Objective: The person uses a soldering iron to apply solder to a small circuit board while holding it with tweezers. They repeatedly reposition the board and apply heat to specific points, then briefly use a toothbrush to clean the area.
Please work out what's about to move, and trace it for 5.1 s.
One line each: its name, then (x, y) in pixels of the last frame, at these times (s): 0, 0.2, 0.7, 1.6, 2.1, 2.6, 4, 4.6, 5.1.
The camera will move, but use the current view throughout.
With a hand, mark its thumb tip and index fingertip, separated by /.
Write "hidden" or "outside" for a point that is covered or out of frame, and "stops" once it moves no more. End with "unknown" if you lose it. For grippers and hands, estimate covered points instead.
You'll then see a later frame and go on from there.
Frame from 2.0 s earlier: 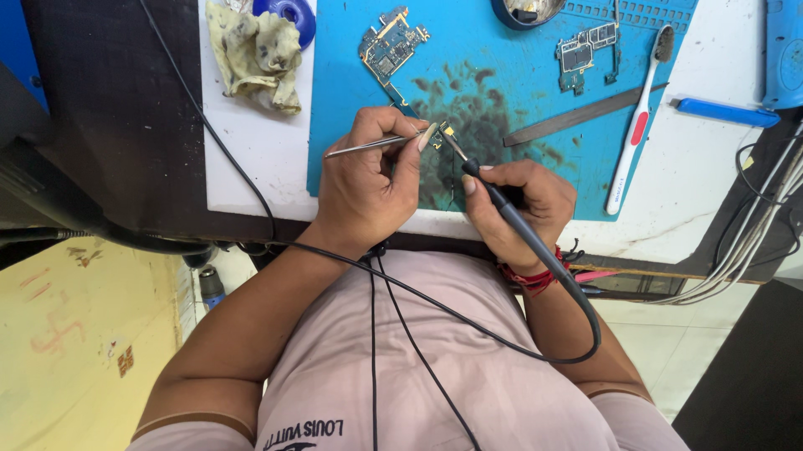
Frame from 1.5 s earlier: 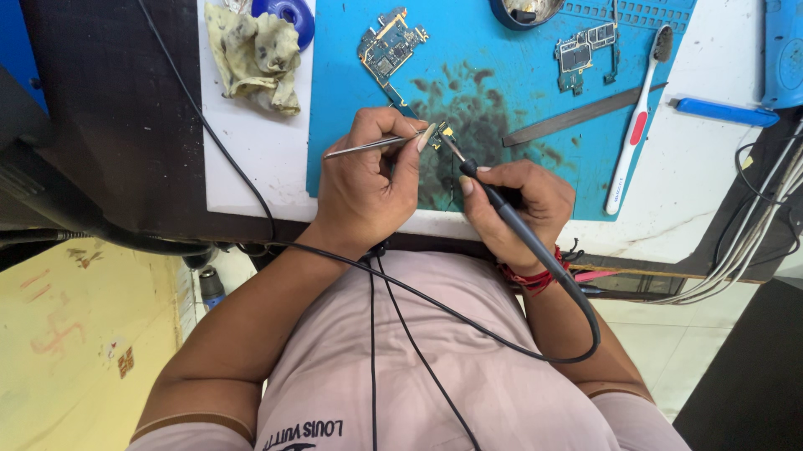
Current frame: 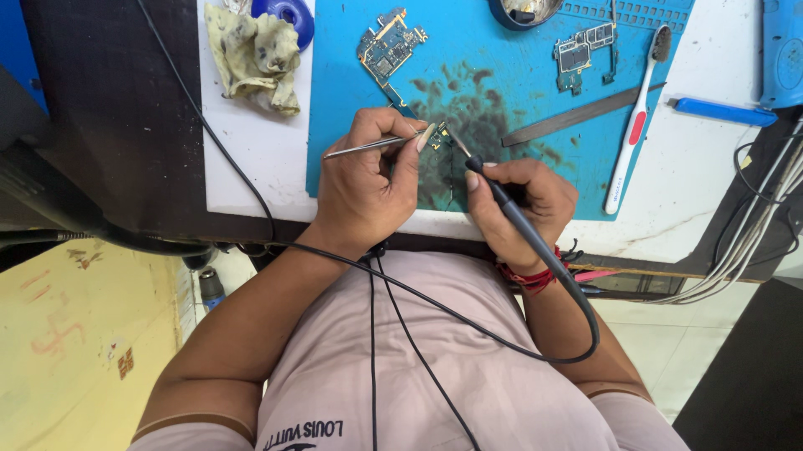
soldering iron with dark grey handle: (504, 202) (503, 203) (504, 202) (506, 204) (510, 190) (492, 182) (489, 150) (536, 171) (507, 188)
metal tweezers: (375, 145) (375, 145) (375, 145) (375, 146) (357, 145) (332, 151) hidden hidden hidden
green phone circuit board with long narrow arm: (383, 79) (383, 79) (383, 79) (383, 79) (383, 79) (398, 92) (460, 119) (473, 122) (468, 130)
left hand: (420, 138)/(403, 127) (421, 137)/(404, 126) (420, 137)/(402, 126) (420, 138)/(402, 128) (414, 135)/(387, 124) (393, 143)/(357, 127) unknown
right hand: (476, 173)/(492, 171) (473, 177)/(488, 176) (474, 173)/(489, 171) (478, 176)/(495, 172) (481, 161)/(487, 133) (462, 163)/(452, 133) (469, 125)/(477, 106) (505, 139)/(513, 116) (462, 160)/(475, 149)

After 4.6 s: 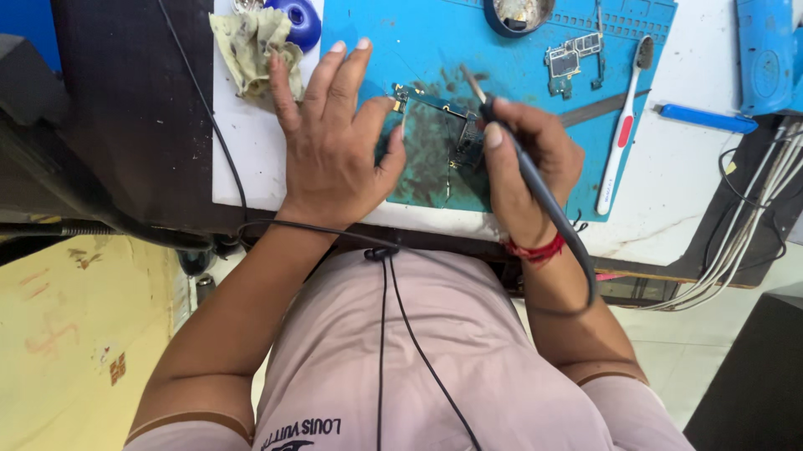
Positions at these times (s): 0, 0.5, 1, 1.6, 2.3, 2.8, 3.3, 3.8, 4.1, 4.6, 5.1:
soldering iron with dark grey handle: (523, 163) (497, 181) (486, 184) (481, 183) (481, 186) (480, 185) (480, 187) (480, 186) (481, 187) (484, 191) (526, 164)
green phone circuit board with long narrow arm: (464, 118) (461, 129) (463, 137) stops
left hand: (397, 129)/(387, 102) (399, 137)/(398, 107) (395, 141)/(391, 130) (395, 141)/(389, 133) (395, 144)/(389, 133) (395, 144)/(389, 134) (394, 144)/(388, 133) (394, 146)/(388, 132) (394, 146)/(388, 135) (396, 143)/(388, 134) (396, 147)/(389, 118)
right hand: (494, 134)/(501, 112) (454, 155)/(466, 145) (447, 160)/(463, 149) (440, 160)/(455, 148) (440, 163)/(453, 150) (439, 161)/(453, 149) (439, 162)/(452, 150) (441, 163)/(453, 151) (441, 162)/(453, 150) (444, 163)/(457, 155) (494, 123)/(504, 124)

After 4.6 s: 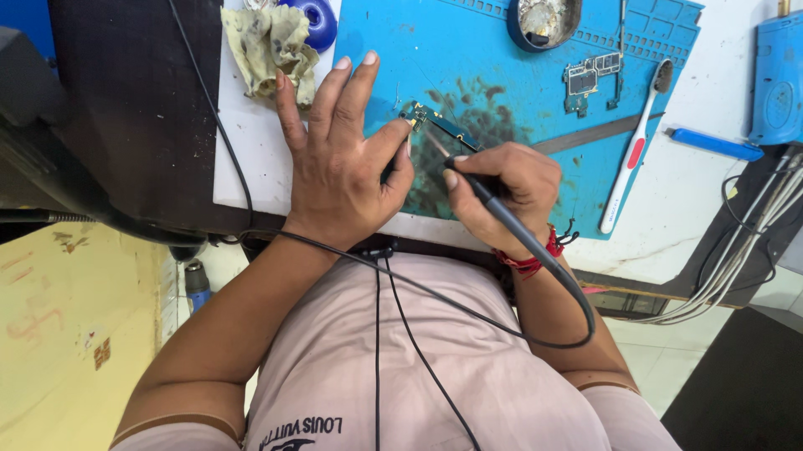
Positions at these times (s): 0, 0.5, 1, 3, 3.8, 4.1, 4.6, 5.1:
soldering iron with dark grey handle: (492, 204) (535, 179) (540, 216) (506, 221) (490, 223) (492, 223) (487, 221) (485, 222)
green phone circuit board with long narrow arm: (472, 144) (472, 144) (467, 153) (476, 97) (476, 95) stops
left hand: (404, 151)/(396, 140) (403, 155)/(398, 125) (410, 161)/(416, 117) outside (406, 180)/(411, 150) (421, 186)/(421, 151) stops
right hand: (452, 174)/(466, 166) (506, 136)/(515, 137) (514, 167)/(519, 150) (489, 196)/(490, 169) (456, 185)/(472, 183) (457, 189)/(477, 185) (454, 186)/(472, 185) (452, 190)/(470, 187)

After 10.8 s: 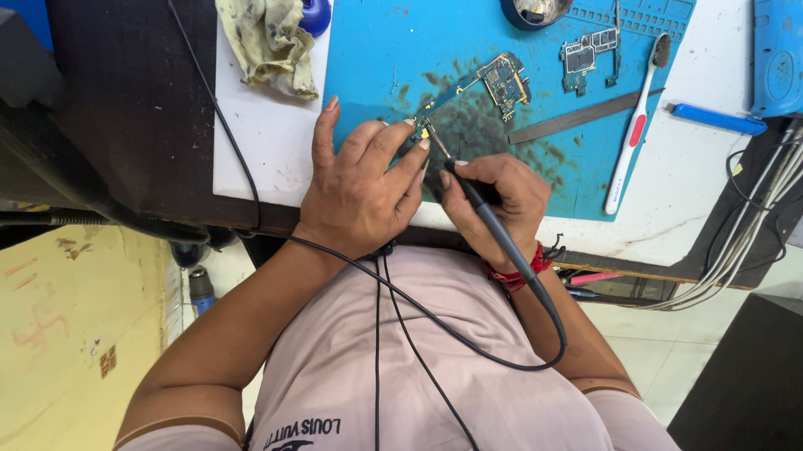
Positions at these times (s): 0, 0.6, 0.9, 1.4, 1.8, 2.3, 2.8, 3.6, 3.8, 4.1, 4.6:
soldering iron with dark grey handle: (482, 209) (482, 210) (483, 211) (482, 210) (482, 209) (488, 208) (501, 217) (560, 219) (504, 202) (451, 166) (448, 155)
green phone circuit board with long narrow arm: (476, 76) (476, 76) (476, 76) (476, 76) (476, 76) (476, 76) (476, 76) (476, 76) (476, 76) (455, 66) (431, 64)
right hand: (447, 176)/(463, 171) (448, 177)/(464, 171) (447, 176)/(465, 172) (446, 179)/(463, 173) (446, 177)/(463, 172) (455, 174)/(471, 169) (474, 181)/(478, 177) (504, 166)/(510, 161) (472, 159)/(480, 137) (428, 139)/(435, 96) (410, 144)/(430, 81)

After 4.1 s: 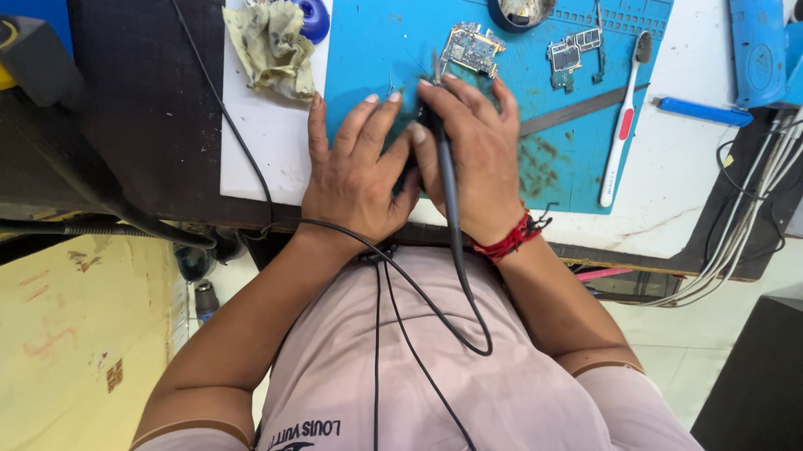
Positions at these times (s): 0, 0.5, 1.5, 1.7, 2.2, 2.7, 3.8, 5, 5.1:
soldering iron with dark grey handle: (445, 157) (442, 144) (504, 200) (502, 199) (493, 197) (489, 195) (489, 192) (496, 185) (494, 186)
green phone circuit board with long narrow arm: (445, 63) (422, 61) (405, 66) (388, 70) (381, 71) stops
left hand: (414, 176)/(410, 128) (416, 183)/(419, 149) (425, 165)/(433, 131) (426, 168)/(423, 130) (429, 170)/(419, 137) stops
right hand: (422, 131)/(427, 90) (405, 135)/(422, 75) (475, 169)/(493, 161) (471, 167)/(488, 158) (459, 165)/(476, 159) (454, 162)/(469, 156) (454, 163)/(470, 155) (458, 151)/(471, 148) (456, 154)/(468, 149)

